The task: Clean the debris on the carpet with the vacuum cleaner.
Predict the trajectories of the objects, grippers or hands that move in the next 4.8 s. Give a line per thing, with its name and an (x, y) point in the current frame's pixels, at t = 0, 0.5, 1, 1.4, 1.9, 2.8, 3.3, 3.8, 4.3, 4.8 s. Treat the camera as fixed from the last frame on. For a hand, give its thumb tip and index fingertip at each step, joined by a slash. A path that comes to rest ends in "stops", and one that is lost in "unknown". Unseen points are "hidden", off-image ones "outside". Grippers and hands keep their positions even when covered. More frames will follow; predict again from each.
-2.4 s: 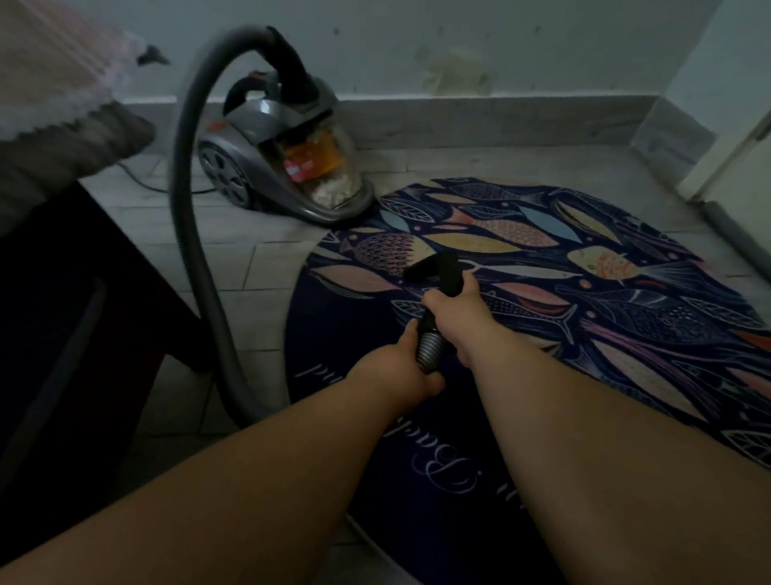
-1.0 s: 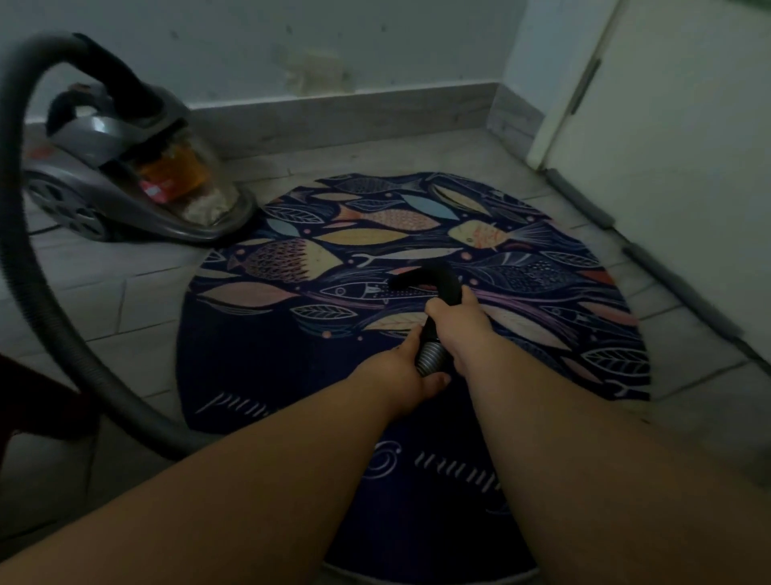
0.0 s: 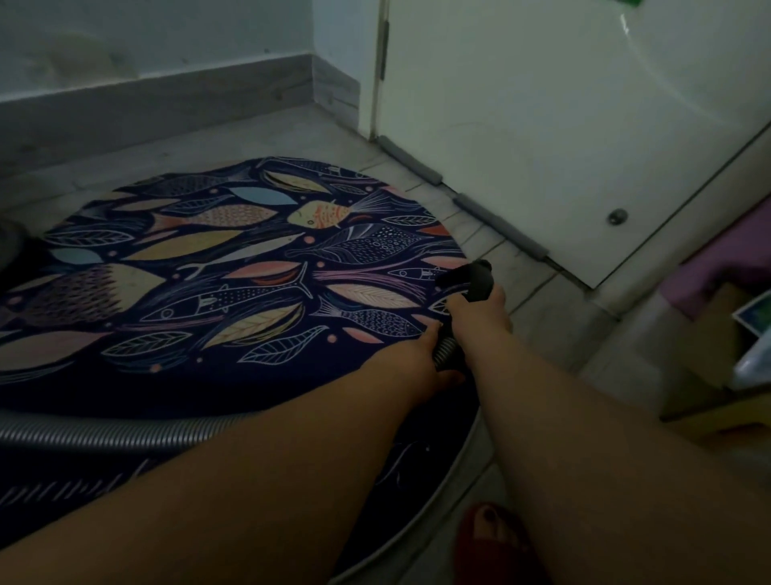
vacuum hose with black nozzle handle: (470, 294) (441, 301) (331, 315) (238, 336) (100, 372) (209, 364) (357, 334) (478, 331) (443, 355) (316, 390)
left hand: (459, 372)/(435, 313) (426, 388)/(401, 328) (327, 415)/(294, 352) (243, 447)/(198, 387) (130, 491)/(64, 437) (219, 490)/(170, 415) (355, 452)/(319, 375) (462, 435)/(435, 358) (416, 479)/(380, 381) (296, 559)/(251, 438)
right hand: (457, 301)/(498, 287) (422, 309)/(469, 290) (315, 325)/(362, 292) (222, 353)/(270, 310) (67, 398)/(127, 339) (194, 380)/(233, 343) (335, 345)/(382, 317) (454, 340)/(502, 324) (417, 367)/(470, 343) (289, 410)/(348, 360)

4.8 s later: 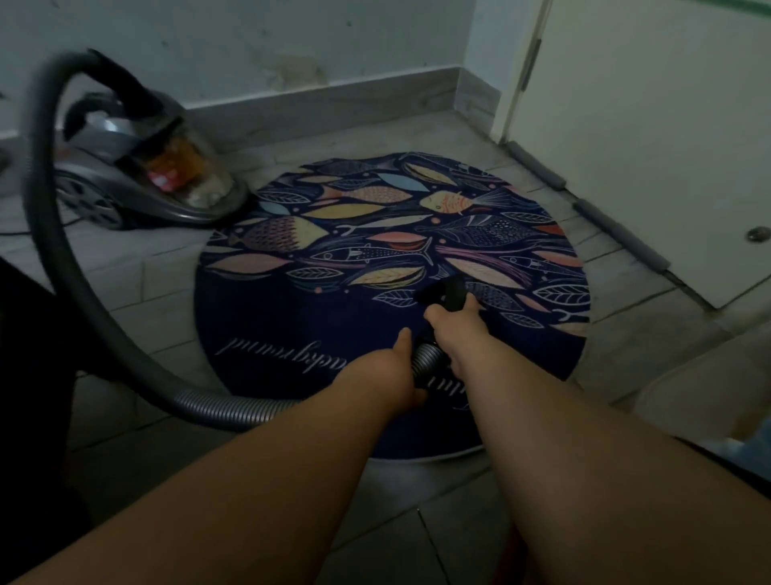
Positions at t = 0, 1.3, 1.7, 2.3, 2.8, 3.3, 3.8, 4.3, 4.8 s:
vacuum hose with black nozzle handle: (451, 302) (337, 310) (320, 328) (391, 305) (385, 316) (434, 319) (563, 336) (594, 367) (510, 368)
left hand: (425, 395)/(404, 320) (341, 419)/(313, 345) (321, 444)/(293, 362) (367, 455)/(345, 340) (366, 434)/(348, 346) (410, 420)/(399, 341) (519, 428)/(519, 352) (539, 460)/(543, 378) (470, 476)/(456, 389)
right hand: (430, 311)/(470, 295) (322, 325)/(358, 294) (303, 345)/(344, 311) (360, 319)/(398, 287) (364, 329)/(402, 303) (414, 330)/(452, 308) (535, 343)/(581, 333) (563, 370)/(618, 363) (485, 378)/(533, 355)

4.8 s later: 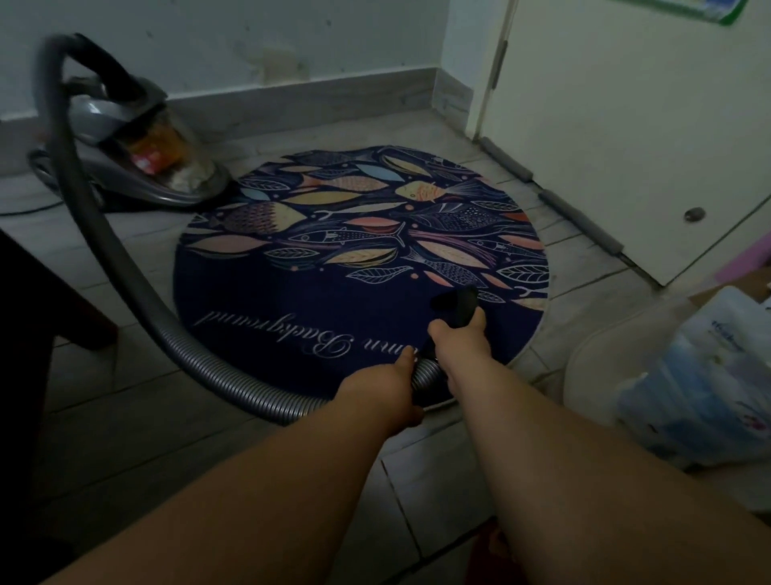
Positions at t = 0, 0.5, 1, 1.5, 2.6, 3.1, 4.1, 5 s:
vacuum hose with black nozzle handle: (458, 316) (362, 300) (269, 304) (252, 320) (466, 341) (526, 358) (386, 375) (296, 359)
left hand: (419, 408)/(411, 335) (336, 395)/(322, 328) (263, 402)/(237, 339) (254, 419)/(229, 349) (438, 441)/(435, 360) (478, 451)/(489, 372) (342, 492)/(343, 399) (260, 482)/(252, 390)
right hand: (437, 326)/(482, 309) (343, 313)/(385, 289) (253, 317)/(297, 289) (241, 333)/(283, 303) (443, 351)/(487, 333) (499, 363)/(548, 350) (360, 390)/(413, 356) (268, 376)/(325, 339)

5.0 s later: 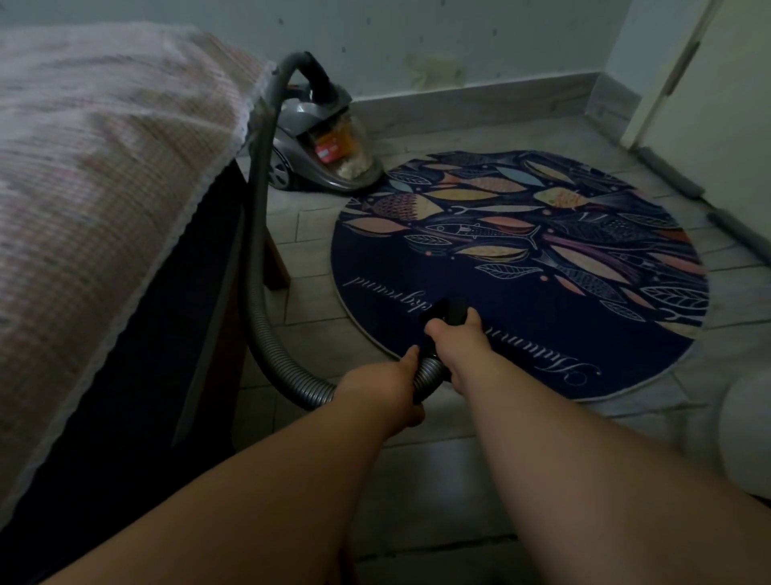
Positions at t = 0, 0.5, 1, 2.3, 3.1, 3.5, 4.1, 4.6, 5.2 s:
vacuum hose with black nozzle handle: (453, 317) (431, 311) (471, 304) (587, 254) (438, 215) (489, 209) (604, 213) (642, 210) (526, 182)
left hand: (418, 402)/(417, 333) (397, 395)/(396, 326) (438, 380)/(438, 317) (541, 312)/(545, 265) (435, 272)/(418, 233) (474, 261)/(464, 224) (576, 264)/(573, 227) (601, 258)/(602, 222) (507, 231)/(499, 199)
right hand: (427, 327)/(471, 310) (410, 318)/(453, 303) (452, 308)/(492, 299) (564, 258)/(608, 257) (424, 226)/(447, 216) (475, 217)/(500, 210) (590, 219)/(626, 216) (626, 217)/(669, 218) (511, 188)/(536, 181)

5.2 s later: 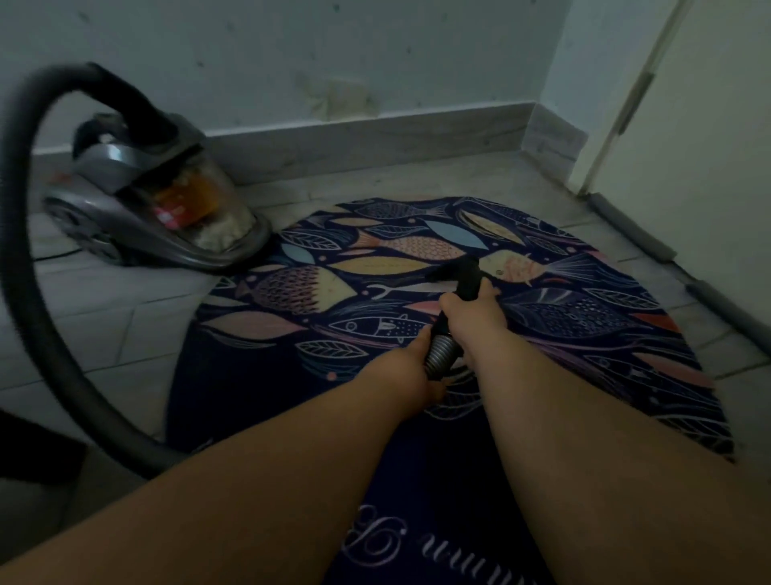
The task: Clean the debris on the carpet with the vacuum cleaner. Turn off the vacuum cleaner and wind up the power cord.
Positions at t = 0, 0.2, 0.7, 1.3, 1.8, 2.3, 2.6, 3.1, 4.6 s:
vacuum hose with black nozzle handle: (465, 287) (400, 289) (342, 250) hidden outside outside outside outside (48, 129)
left hand: (442, 384)/(425, 316) (381, 395)/(361, 326) (297, 403)/(280, 303) unknown
right hand: (443, 296)/(480, 276) (377, 303)/(417, 280) (312, 275)/(373, 249) unknown

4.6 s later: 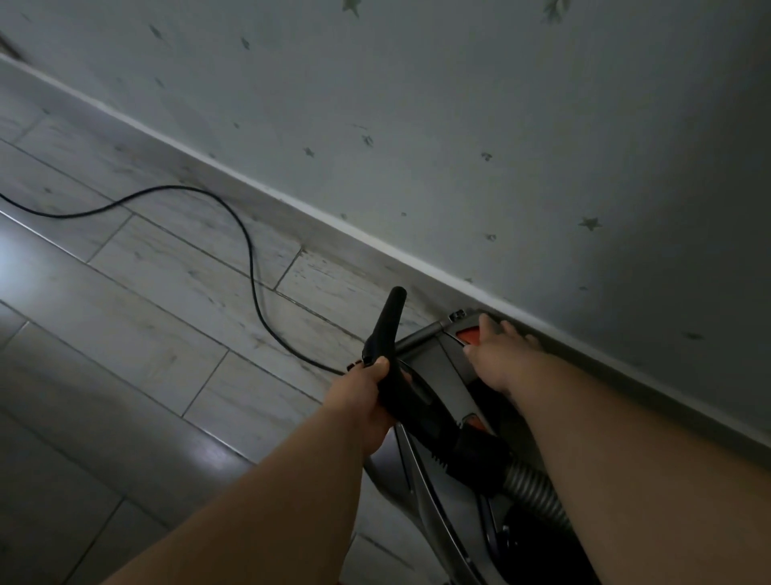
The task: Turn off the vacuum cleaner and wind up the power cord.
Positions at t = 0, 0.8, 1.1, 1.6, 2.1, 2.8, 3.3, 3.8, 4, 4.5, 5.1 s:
vacuum hose with black nozzle handle: (404, 392) (354, 439) (290, 447) (201, 452) (198, 463) (229, 504) (260, 475) (226, 490) (235, 445) stops
gray canister vacuum cleaner: (464, 428) (458, 442) (419, 425) (350, 359) (344, 343) (350, 344) (358, 349) stops
left hand: (387, 365)/(394, 366) (334, 413)/(341, 397) (260, 428)/(274, 410) (165, 425)/(189, 405) (163, 441)/(183, 416) (198, 472)/(219, 438) (231, 426)/(246, 410) (199, 373)/(194, 367) (105, 290)/(86, 286) unknown
right hand: (470, 342)/(487, 310) (447, 431)/(463, 361) (408, 414)/(418, 344) (310, 341)/(313, 281) (298, 311)/(303, 268) (298, 332)/(297, 290) (310, 318)/(297, 275) (279, 326)/(261, 267) (222, 292)/(196, 214) unknown

